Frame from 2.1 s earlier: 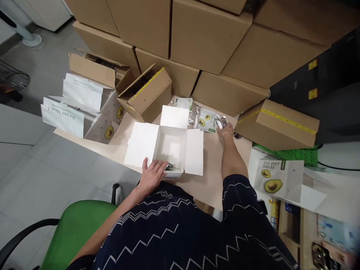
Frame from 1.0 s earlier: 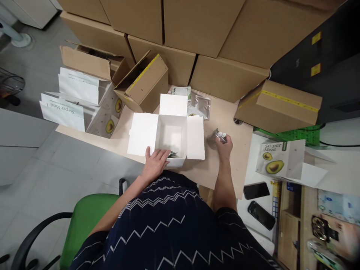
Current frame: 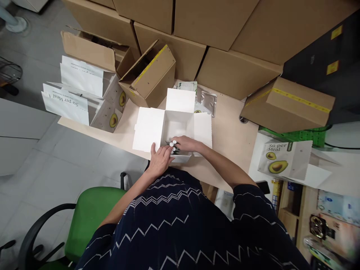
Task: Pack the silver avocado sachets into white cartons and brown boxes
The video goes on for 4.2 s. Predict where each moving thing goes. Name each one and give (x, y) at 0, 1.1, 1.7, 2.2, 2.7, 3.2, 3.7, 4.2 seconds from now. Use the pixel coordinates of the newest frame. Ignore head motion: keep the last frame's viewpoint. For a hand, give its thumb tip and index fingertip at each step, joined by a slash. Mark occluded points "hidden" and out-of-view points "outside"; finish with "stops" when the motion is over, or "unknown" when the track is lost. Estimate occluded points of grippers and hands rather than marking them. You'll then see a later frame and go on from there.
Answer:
silver avocado sachet: (199, 110) (199, 110) (212, 123) (221, 133) (221, 133) (220, 114) (172, 138) (179, 146)
left hand: (173, 156)/(173, 146) (172, 155)/(176, 144) (172, 156)/(176, 145) (173, 156)/(177, 144) (173, 156)/(177, 144) (173, 157)/(177, 145) (173, 157)/(176, 144) (169, 147)/(175, 136)

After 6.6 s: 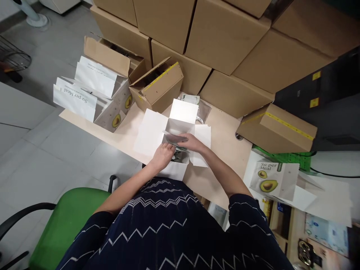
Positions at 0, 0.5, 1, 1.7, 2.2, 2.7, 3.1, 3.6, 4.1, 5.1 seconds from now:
silver avocado sachet: (175, 138) (174, 145) (177, 147) (182, 148) (182, 148) (182, 148) (182, 148) (182, 148) hidden hidden
silver avocado sachet: (203, 112) (203, 112) (203, 112) (203, 112) (207, 120) (212, 128) (215, 135) (226, 119) (175, 142) (182, 146)
left hand: (171, 151)/(172, 152) (172, 151)/(174, 150) (171, 147)/(173, 146) (171, 147)/(175, 144) (169, 148)/(174, 145) (169, 148)/(175, 145) (168, 148)/(175, 145) (168, 147)/(174, 146) (169, 145)/(171, 146) (170, 145)/(175, 143)
right hand: (178, 145)/(177, 144) (179, 150)/(175, 150) (181, 147)/(176, 147) (205, 115)/(208, 111) unknown

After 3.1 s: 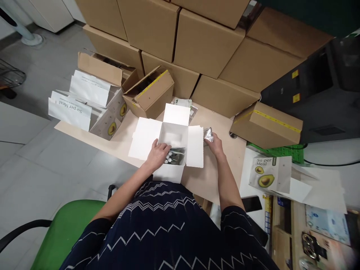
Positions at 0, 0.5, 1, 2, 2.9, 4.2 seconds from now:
silver avocado sachet: (209, 135) (213, 119) (170, 145) (178, 148) (178, 148) hidden
silver avocado sachet: (192, 113) (192, 113) (192, 113) (192, 111) (208, 131) (174, 144)
left hand: (164, 151)/(170, 148) (164, 150)/(170, 149) (165, 148)/(167, 149) (166, 148)/(170, 146) (165, 149)/(171, 147) (166, 146)/(169, 137)
right hand: (205, 139)/(208, 133) (218, 124)/(220, 117) (173, 141)/(168, 141) (198, 110)/(198, 110) (201, 141)/(200, 138) (169, 142)/(168, 145)

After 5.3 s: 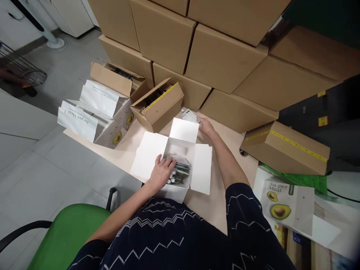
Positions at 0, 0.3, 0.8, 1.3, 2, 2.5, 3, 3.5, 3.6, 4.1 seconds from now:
silver avocado sachet: (190, 116) (189, 115) hidden hidden (174, 158) (171, 163) (170, 176) (175, 186) stops
left hand: (170, 166)/(176, 161) (169, 166)/(175, 161) (169, 166)/(175, 161) (169, 166)/(175, 162) (169, 166)/(175, 161) (166, 171)/(175, 164) (158, 194)/(154, 196) (162, 190)/(162, 190) (157, 185)/(157, 185) (144, 166)/(142, 154)
right hand: (196, 124)/(196, 117) (188, 128)/(189, 119) unknown

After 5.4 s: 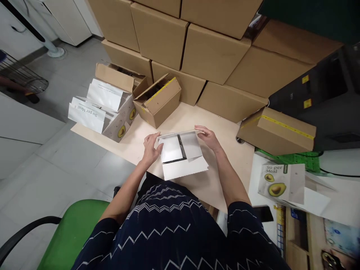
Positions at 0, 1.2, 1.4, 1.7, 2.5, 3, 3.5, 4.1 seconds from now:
white avocado-print carton: (181, 152) (178, 146) (178, 147) (178, 147) (179, 138) (184, 133) (190, 119) (195, 105)
left hand: (162, 144)/(160, 133) (166, 154)/(167, 148) (170, 165)/(167, 147) (168, 162)/(165, 145) (164, 148)/(168, 133) (174, 131)/(173, 117) (182, 124)/(180, 122) (186, 114)/(193, 116)
right hand: (197, 135)/(193, 131) (193, 147)/(191, 141) (194, 148)/(191, 140) (189, 162)/(191, 141) (183, 153)/(199, 139) (192, 144)/(194, 141) (206, 120)/(208, 121) (202, 79)/(210, 86)

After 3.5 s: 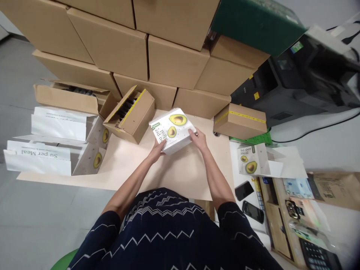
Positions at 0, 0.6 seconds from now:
white avocado-print carton: (173, 130) (176, 119)
left hand: (167, 139)/(163, 135) (169, 129)/(176, 129)
right hand: (189, 130)/(189, 128) (178, 95)/(185, 98)

